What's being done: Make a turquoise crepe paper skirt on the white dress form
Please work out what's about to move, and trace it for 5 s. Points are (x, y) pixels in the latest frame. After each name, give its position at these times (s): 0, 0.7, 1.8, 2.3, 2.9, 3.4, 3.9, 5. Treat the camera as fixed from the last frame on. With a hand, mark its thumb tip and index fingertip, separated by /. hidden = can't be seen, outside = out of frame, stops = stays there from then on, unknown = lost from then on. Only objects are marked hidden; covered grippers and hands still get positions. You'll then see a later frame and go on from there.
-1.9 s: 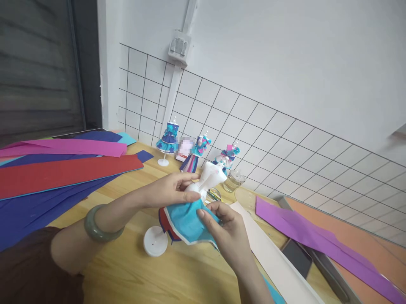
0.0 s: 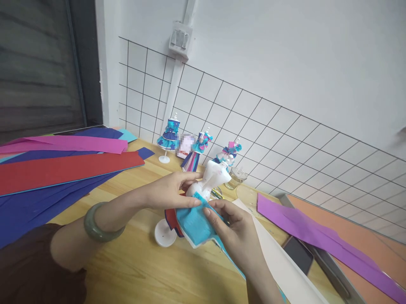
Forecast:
white dress form with red underskirt: (206, 187) (207, 189) (198, 177) (196, 177) (201, 186) (203, 185) (202, 186) (204, 191)
turquoise crepe paper strip with white edge: (197, 224) (198, 225) (193, 203) (193, 207) (190, 220) (194, 220) (199, 228) (201, 235)
left hand: (202, 204)/(212, 184) (202, 208)/(215, 188) (202, 187)/(200, 169) (199, 189)/(200, 175) (201, 203)/(205, 193) (201, 208)/(203, 195) (201, 205)/(205, 194) (198, 215)/(205, 198)
right hand: (206, 209)/(203, 213) (207, 206)/(208, 209) (195, 222)/(187, 215) (202, 219)/(200, 204) (203, 210)/(204, 219) (203, 207)/(204, 215) (206, 209)/(199, 209) (203, 213)/(199, 214)

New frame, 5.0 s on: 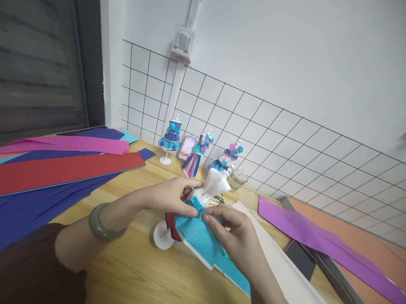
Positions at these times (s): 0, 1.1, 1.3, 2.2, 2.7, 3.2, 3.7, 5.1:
white dress form with red underskirt: (206, 193) (207, 195) (207, 196) (197, 181) (200, 187) (201, 196) stops
turquoise crepe paper strip with white edge: (203, 238) (203, 236) (203, 237) (191, 208) (195, 225) (195, 234) (193, 236) (191, 233)
left hand: (199, 218)/(206, 200) (205, 216)/(213, 200) (208, 218)/(211, 199) (206, 191)/(207, 183) (203, 204)/(211, 193) (198, 215)/(209, 197) (195, 222)/(208, 195) (197, 221)/(206, 202)
right hand: (205, 215)/(200, 217) (206, 211)/(215, 219) (206, 211)/(213, 219) (191, 232)/(184, 226) (213, 209)/(209, 204) (202, 216)/(202, 222) (201, 221)/(199, 225) (201, 216)/(204, 224)

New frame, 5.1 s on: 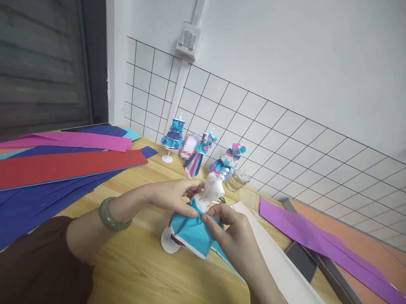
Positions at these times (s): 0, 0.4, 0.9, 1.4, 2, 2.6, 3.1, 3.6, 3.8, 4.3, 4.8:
white dress form with red underskirt: (206, 198) (207, 197) (200, 182) (200, 178) (203, 193) stops
turquoise crepe paper strip with white edge: (194, 231) (194, 232) (195, 209) (192, 203) (190, 219) (193, 224) (192, 224) (200, 241) (202, 242) (200, 236) (194, 226)
left hand: (200, 219)/(209, 201) (205, 219)/(210, 201) (204, 195)/(207, 187) (203, 191)/(206, 179) (201, 208)/(213, 193) (200, 211)/(214, 186) (197, 214)/(210, 183) (195, 213)/(212, 184) (195, 213)/(212, 184) (196, 215)/(214, 185) (197, 216)/(213, 184)
right hand: (204, 215)/(206, 222) (204, 214)/(208, 220) (194, 221)/(200, 202) (194, 225)/(186, 218) (211, 202)/(207, 206) (203, 209)/(207, 222) (202, 215)/(208, 225) (200, 221)/(198, 229) (201, 218)/(194, 221) (202, 213)/(200, 219) (196, 226)/(201, 232)

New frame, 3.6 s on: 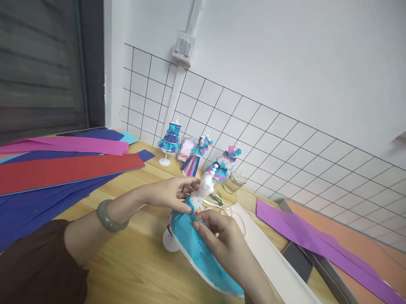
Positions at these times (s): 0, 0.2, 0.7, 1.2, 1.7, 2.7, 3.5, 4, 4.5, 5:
turquoise crepe paper strip with white edge: (195, 243) (198, 244) (196, 238) (190, 228) (194, 239) (197, 244) (200, 243) (198, 240) (199, 240) (199, 234)
left hand: (191, 216)/(208, 186) (191, 216)/(208, 186) (192, 217)/(209, 187) (193, 218)/(209, 186) (192, 219)/(211, 186) (192, 220)/(212, 186) (195, 220)/(213, 187) (201, 213)/(215, 190) (201, 211)/(216, 191) (203, 212)/(215, 197)
right hand: (196, 223)/(194, 231) (197, 220)/(190, 223) (198, 215)/(196, 221) (192, 228)/(197, 234) (199, 217)/(202, 235) (195, 217)/(195, 224) (196, 212)/(201, 222) (197, 212)/(199, 220) (198, 213)/(200, 221) (199, 215)/(200, 218)

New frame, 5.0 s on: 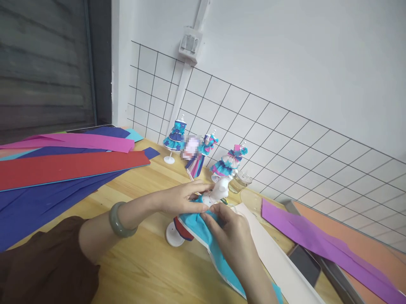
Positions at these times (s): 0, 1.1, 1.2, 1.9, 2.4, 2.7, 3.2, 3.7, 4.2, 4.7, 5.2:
left hand: (209, 211)/(221, 196) (203, 212)/(216, 194) (203, 212)/(216, 195) (200, 211)/(214, 195) (197, 211)/(216, 197) (197, 212)/(217, 197) (197, 214)/(216, 202) (204, 216)/(216, 203) (204, 209)/(215, 196) (200, 213)/(212, 199) (199, 214)/(212, 199)
right hand: (204, 213)/(206, 217) (205, 212)/(209, 221) (206, 214)/(209, 224) (206, 215)/(208, 231) (204, 215)/(200, 219) (205, 213)/(206, 224) (204, 212)/(207, 224) (204, 213)/(208, 224) (205, 213)/(208, 226) (203, 217)/(207, 231) (203, 218)/(208, 233)

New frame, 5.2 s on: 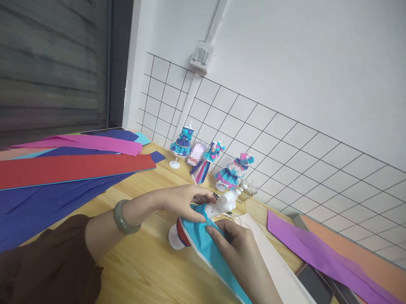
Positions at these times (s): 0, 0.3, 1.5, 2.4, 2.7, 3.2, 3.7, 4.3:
right hand: (209, 227)/(213, 243) (209, 225)/(212, 241) (220, 221)/(241, 195) (218, 221)/(238, 195) (218, 220)/(238, 195) (218, 220)/(236, 196) (217, 221)/(237, 195) (218, 220)/(246, 195)

